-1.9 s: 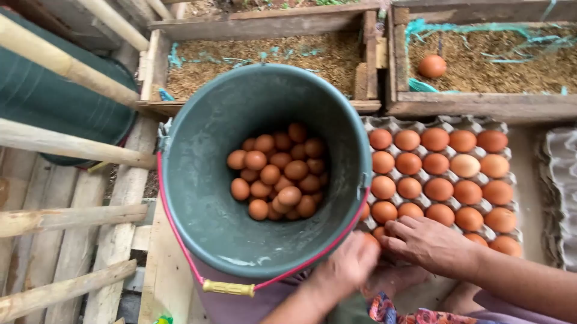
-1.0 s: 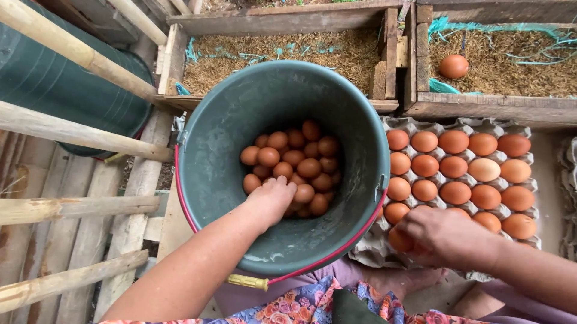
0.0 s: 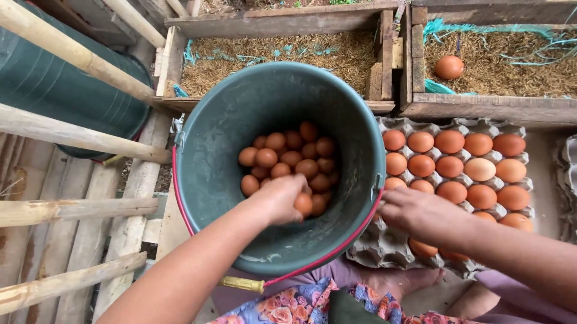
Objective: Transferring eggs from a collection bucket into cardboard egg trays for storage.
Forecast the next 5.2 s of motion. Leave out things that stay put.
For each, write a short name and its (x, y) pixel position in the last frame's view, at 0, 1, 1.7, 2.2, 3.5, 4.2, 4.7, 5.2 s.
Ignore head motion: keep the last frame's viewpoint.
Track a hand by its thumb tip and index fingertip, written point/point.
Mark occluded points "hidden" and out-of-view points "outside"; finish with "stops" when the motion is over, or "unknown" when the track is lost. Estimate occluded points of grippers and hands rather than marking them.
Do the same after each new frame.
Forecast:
brown egg: (380, 209) (304, 179) hidden hidden hidden hidden hidden hidden
brown egg: hidden hidden (402, 152) (328, 185) hidden hidden hidden hidden
brown egg: (395, 216) (395, 216) (395, 216) (392, 215) (315, 140) (302, 144) (302, 144) hidden
brown egg: (394, 185) (394, 185) (394, 185) (394, 185) (395, 189) (407, 173) (386, 153) (335, 165)
left hand: (301, 223)/(306, 191) (314, 195)/(313, 178) (403, 165)/(417, 141) (326, 196)/(338, 180) (316, 152)/(315, 128) (301, 145)/(298, 128) (389, 181)/(384, 131) (328, 174)/(333, 152)
right hand: (383, 217)/(379, 214) (368, 227)/(368, 227) (431, 170)/(421, 121) (405, 224)/(378, 220) (394, 199)/(379, 187) (408, 185)/(398, 161) (408, 161)/(395, 132) (384, 185)/(374, 169)

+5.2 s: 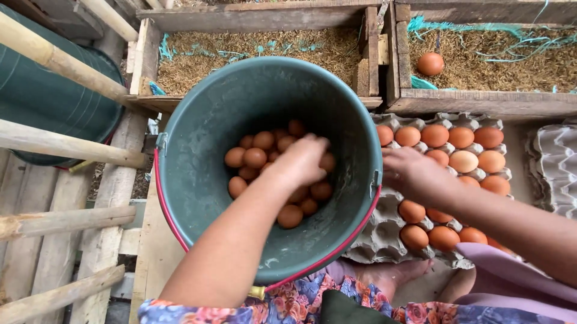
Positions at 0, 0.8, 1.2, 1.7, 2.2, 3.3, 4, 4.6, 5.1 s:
brown egg: hidden (385, 168) (406, 170) (266, 220) stops
brown egg: (384, 159) (384, 159) (384, 159) (384, 159) (380, 161) (287, 148) (246, 187) hidden hidden
brown egg: hidden hidden hidden hidden hidden hidden hidden (400, 105) (291, 147)
left hand: (321, 172)/(325, 150) (340, 119)/(321, 130) (423, 193)/(433, 163) (267, 234)/(268, 199) (275, 233)/(271, 202) (292, 165)/(294, 142) (249, 197)/(249, 188) (280, 134)/(265, 152) (306, 164)/(304, 137)
right hand: (377, 181)/(367, 165) (374, 192)/(374, 170) (422, 192)/(412, 147) (384, 181)/(375, 161) (389, 179)/(372, 171) (351, 138)/(341, 119) (360, 157)/(360, 150) (400, 113)/(408, 112) (307, 166)/(298, 130)

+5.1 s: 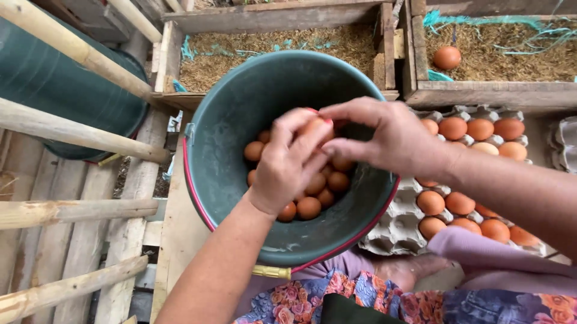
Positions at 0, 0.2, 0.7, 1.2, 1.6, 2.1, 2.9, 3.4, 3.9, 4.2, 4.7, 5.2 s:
brown egg: (313, 131) (271, 135) (262, 160) hidden hidden hidden hidden hidden hidden hidden hidden hidden
brown egg: (400, 126) (400, 126) (400, 123) (404, 121) (382, 111) (283, 110) (286, 122) (292, 124) (324, 113) hidden hidden hidden
brown egg: (428, 127) (428, 127) (428, 127) (428, 127) (428, 127) (428, 127) (430, 119) (425, 122) (408, 124) (374, 112) (303, 120) (300, 110)
left hand: (328, 148)/(326, 121) (277, 145)/(265, 104) (270, 171)/(267, 159) (268, 163)/(269, 154) (351, 159)/(325, 113) (293, 120)/(281, 91) (287, 132)/(283, 113) (294, 135)/(289, 111) (411, 168)/(397, 108) (372, 127)/(373, 106) (307, 130)/(304, 112) (304, 119)/(303, 96)
right hand: (329, 149)/(319, 115) (374, 89)/(373, 70) (403, 128)/(395, 112) (401, 131)/(402, 119) (383, 128)/(378, 93) (356, 128)/(354, 116) (423, 125)/(419, 121) (426, 135)/(420, 126) (422, 129)/(407, 104) (424, 109)/(409, 97) (422, 143)/(419, 130) (421, 158)/(414, 137)

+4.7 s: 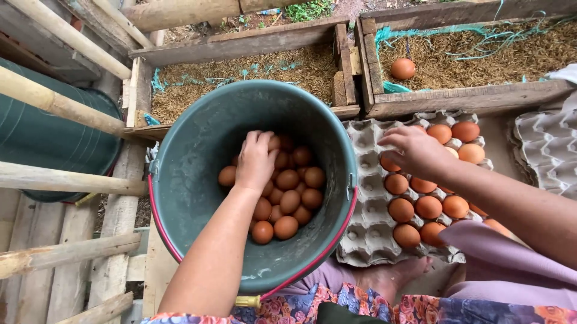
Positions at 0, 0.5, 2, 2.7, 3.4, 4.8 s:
brown egg: (390, 162) (388, 159) (285, 160) hidden hidden hidden
brown egg: (413, 134) (413, 134) hidden (411, 129) (354, 157) hidden
brown egg: hidden hidden hidden (417, 157) hidden (350, 165)
left hand: (276, 153)/(271, 135) (272, 143)/(267, 121) (290, 174)/(292, 151) (299, 183)/(298, 148) (358, 173)/(358, 142) (364, 192)/(344, 142)
right hand: (385, 156)/(381, 144) (389, 169)/(380, 149) (391, 163)/(381, 148) (411, 144)/(402, 138) (356, 161)/(342, 135) (365, 174)/(345, 147)

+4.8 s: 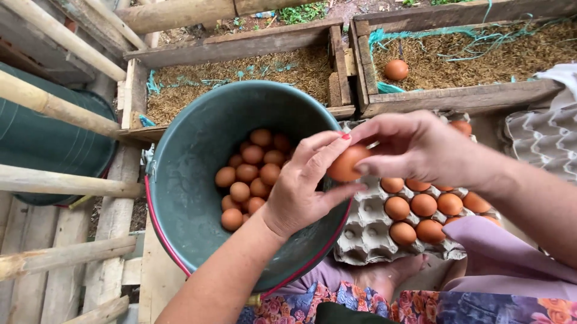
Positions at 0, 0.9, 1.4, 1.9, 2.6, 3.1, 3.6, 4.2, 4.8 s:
brown egg: (348, 163) (229, 157) hidden hidden hidden hidden hidden hidden hidden
brown egg: hidden hidden (375, 107) (336, 119) (287, 146) hidden hidden hidden hidden
brown egg: (432, 132) (432, 132) (433, 132) (434, 132) (426, 134) (423, 174) (295, 186) (295, 209) hidden
pale cream egg: hidden (439, 156) (439, 156) (439, 156) (439, 156) (439, 157) (439, 159) (437, 158) (381, 213)
left hand: (364, 188)/(344, 139) (231, 161)/(230, 147) (298, 124)/(281, 99) (337, 135)/(331, 99) (293, 154)/(282, 135) (464, 187)/(466, 138) (306, 198)/(312, 172) (309, 220)/(306, 217) (398, 245)/(378, 178)
right hand: (364, 171)/(344, 144) (341, 150)/(337, 143) (378, 116)/(376, 87) (423, 135)/(419, 123) (433, 144)/(428, 128) (458, 173)/(446, 150) (449, 171)/(432, 165) (444, 169)/(439, 166) (397, 227)/(374, 201)

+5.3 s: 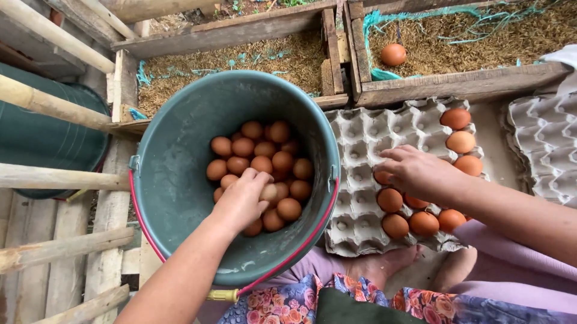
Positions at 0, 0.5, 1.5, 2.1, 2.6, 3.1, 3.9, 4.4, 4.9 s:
brown egg: (389, 200) (389, 200) (389, 200) (388, 199) (391, 189) (255, 169) (233, 178) (232, 189) (232, 189)
brown egg: (414, 170) (414, 170) (414, 170) (414, 170) (414, 170) (413, 174) (414, 168) (357, 219) (207, 173)
left hand: (264, 205)/(266, 183) (265, 212)/(266, 190) (258, 225)/(262, 202) (260, 208)/(264, 200) (358, 225)/(338, 192) (263, 187)/(262, 151) (246, 177)/(241, 170) (360, 243)/(345, 190) (207, 183)/(208, 166)
right hand: (390, 180)/(378, 170) (392, 180)/(382, 177) (390, 179)/(382, 169) (406, 212)/(386, 193) (410, 199)/(384, 179) (406, 189)/(415, 186) (413, 179)/(403, 174) (377, 230)/(355, 202) (399, 221)/(393, 207)

